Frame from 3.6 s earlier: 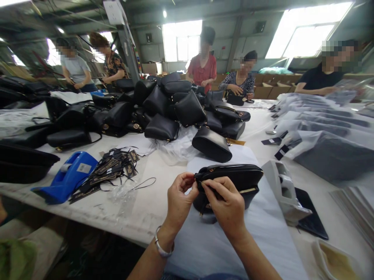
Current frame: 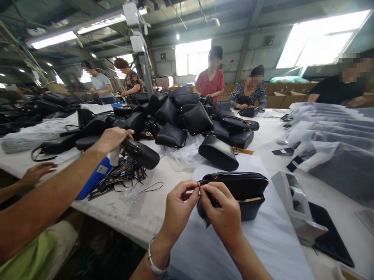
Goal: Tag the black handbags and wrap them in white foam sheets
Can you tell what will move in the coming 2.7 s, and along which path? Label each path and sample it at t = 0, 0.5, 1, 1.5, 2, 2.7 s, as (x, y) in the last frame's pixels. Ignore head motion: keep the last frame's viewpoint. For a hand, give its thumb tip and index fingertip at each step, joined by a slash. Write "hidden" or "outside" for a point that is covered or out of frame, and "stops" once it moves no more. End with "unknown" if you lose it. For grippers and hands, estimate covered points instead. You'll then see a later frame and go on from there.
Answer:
black hang tag with string: (207, 219) (208, 218) (209, 215) (218, 211) (228, 206) (217, 190)
left hand: (199, 188)/(200, 186) (200, 189)/(201, 187) (196, 187)/(197, 186) (185, 183)/(187, 176) (194, 183)/(192, 168) (200, 192)/(195, 170)
right hand: (203, 191)/(201, 189) (205, 190)/(203, 188) (206, 187)/(203, 187) (219, 208)/(207, 194) (241, 214)/(247, 204) (209, 193)/(221, 164)

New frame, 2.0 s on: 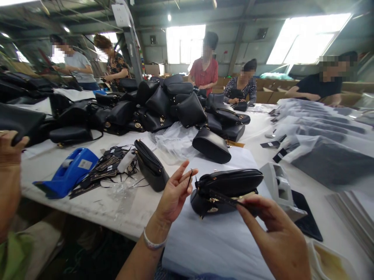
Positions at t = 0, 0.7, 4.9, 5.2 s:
black handbag: (227, 191) (227, 191) (218, 132) (194, 110)
black hang tag with string: (225, 199) (214, 185) hidden hidden
left hand: (190, 178)/(187, 162) (197, 187)/(192, 164) (214, 120)/(211, 124) (186, 103)/(183, 107)
right hand: (238, 207)/(242, 197) (206, 187)/(219, 158) (232, 139)/(237, 135) (213, 125)/(220, 111)

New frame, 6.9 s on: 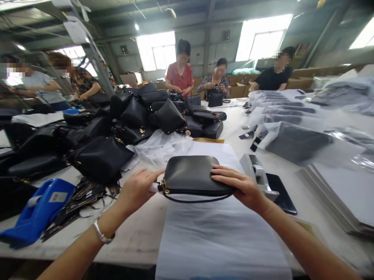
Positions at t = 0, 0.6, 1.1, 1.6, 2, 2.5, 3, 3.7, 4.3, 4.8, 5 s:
black handbag: (196, 177) (216, 195) (214, 192) (214, 192) (214, 193) (212, 188) (212, 188) (217, 197) (217, 197) (218, 195) (217, 190)
white foam sheet: (213, 218) (213, 218) (213, 218) (213, 218) (213, 218) (208, 174) (208, 165) (211, 177) (213, 196) (213, 209) (213, 206)
left hand: (153, 186)/(164, 173) (167, 214)/(173, 203) (212, 213)/(214, 188) (210, 213)/(214, 189) (208, 215)/(214, 188) (204, 200)/(213, 190) (206, 201)/(213, 190) (197, 172)/(202, 174) (191, 209)/(195, 206) (207, 215)/(217, 204) (207, 209)/(216, 200)
right hand: (229, 182)/(213, 178) (257, 210)/(236, 199) (268, 216)/(253, 200) (297, 237)/(294, 227) (239, 157)/(238, 158) (211, 147)/(211, 147) (213, 147)/(212, 147) (230, 192)/(224, 190) (245, 212)/(232, 209) (251, 248)/(241, 237) (246, 275)/(236, 249)

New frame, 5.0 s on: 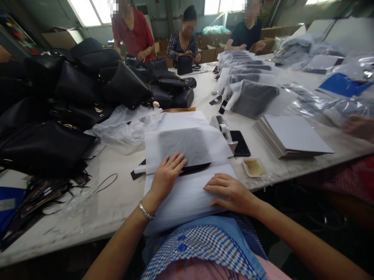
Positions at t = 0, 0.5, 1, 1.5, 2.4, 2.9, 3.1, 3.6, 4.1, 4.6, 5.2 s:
white foam sheet: (188, 167) (188, 165) (185, 155) (184, 153) (184, 155) stops
piece of clear tape: hidden hidden hidden hidden hidden hidden hidden (231, 131) (231, 147) (217, 142) (198, 133)
left hand: (181, 170)/(187, 160) (182, 172)/(187, 162) (187, 180)/(188, 163) (173, 165)/(181, 163) (173, 145)/(177, 136) (189, 163)/(193, 153) stops
right hand: (211, 205)/(204, 191) (205, 194)/(205, 196) (200, 161)/(201, 163) (206, 158)/(199, 157) (199, 144)/(202, 145) (222, 132)/(222, 127) (232, 137)/(231, 139) (236, 139)/(234, 140) (234, 148)/(233, 154) (222, 147)/(219, 148) (200, 136)/(204, 129)

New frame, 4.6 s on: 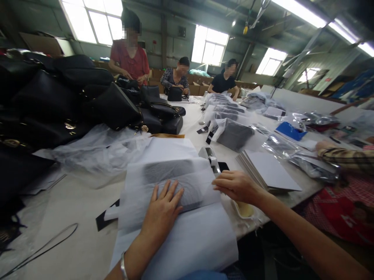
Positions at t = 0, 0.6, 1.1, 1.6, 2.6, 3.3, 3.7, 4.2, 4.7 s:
black handbag: (172, 185) (173, 185) (173, 185) (172, 186) (170, 187) (162, 193) (165, 189) (171, 184) (170, 154)
white foam sheet: (172, 188) (173, 188) (173, 188) (172, 190) (170, 187) (163, 193) (165, 189) (171, 184) (166, 154)
piece of clear tape: (214, 184) (191, 167) (192, 169) (192, 169) hidden hidden hidden (188, 169) hidden
piece of clear tape: hidden hidden hidden (224, 184) (178, 190) (158, 180) (161, 184) (164, 172) hidden
left hand: (179, 204)/(183, 190) (180, 205)/(183, 190) (180, 204)/(183, 190) (179, 204)/(184, 190) (154, 182)/(159, 166) (155, 184)/(154, 163) (151, 179)/(152, 162) (162, 188)/(161, 170) (145, 165)/(138, 150)
right hand: (217, 187)/(213, 188) (191, 169)/(196, 161) (220, 172)/(217, 175) (231, 186)/(225, 186) (180, 195)/(182, 195) (160, 186)/(165, 170) (180, 173)/(178, 168) (181, 205)/(170, 188) (181, 154)/(176, 141)

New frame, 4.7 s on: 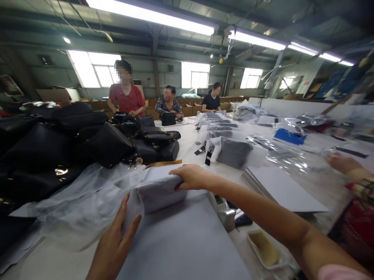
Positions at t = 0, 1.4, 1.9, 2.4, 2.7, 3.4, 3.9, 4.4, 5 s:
black handbag: (13, 232) (13, 232) outside outside outside outside outside outside hidden
black handbag: (162, 193) (213, 154) hidden hidden hidden hidden hidden hidden hidden
white foam sheet: (159, 194) (211, 153) hidden hidden hidden hidden hidden hidden hidden
left hand: (135, 213)/(127, 194) (123, 242)/(127, 225) outside outside outside outside outside unknown
right hand: (177, 190)/(170, 175) (191, 163)/(188, 160) unknown

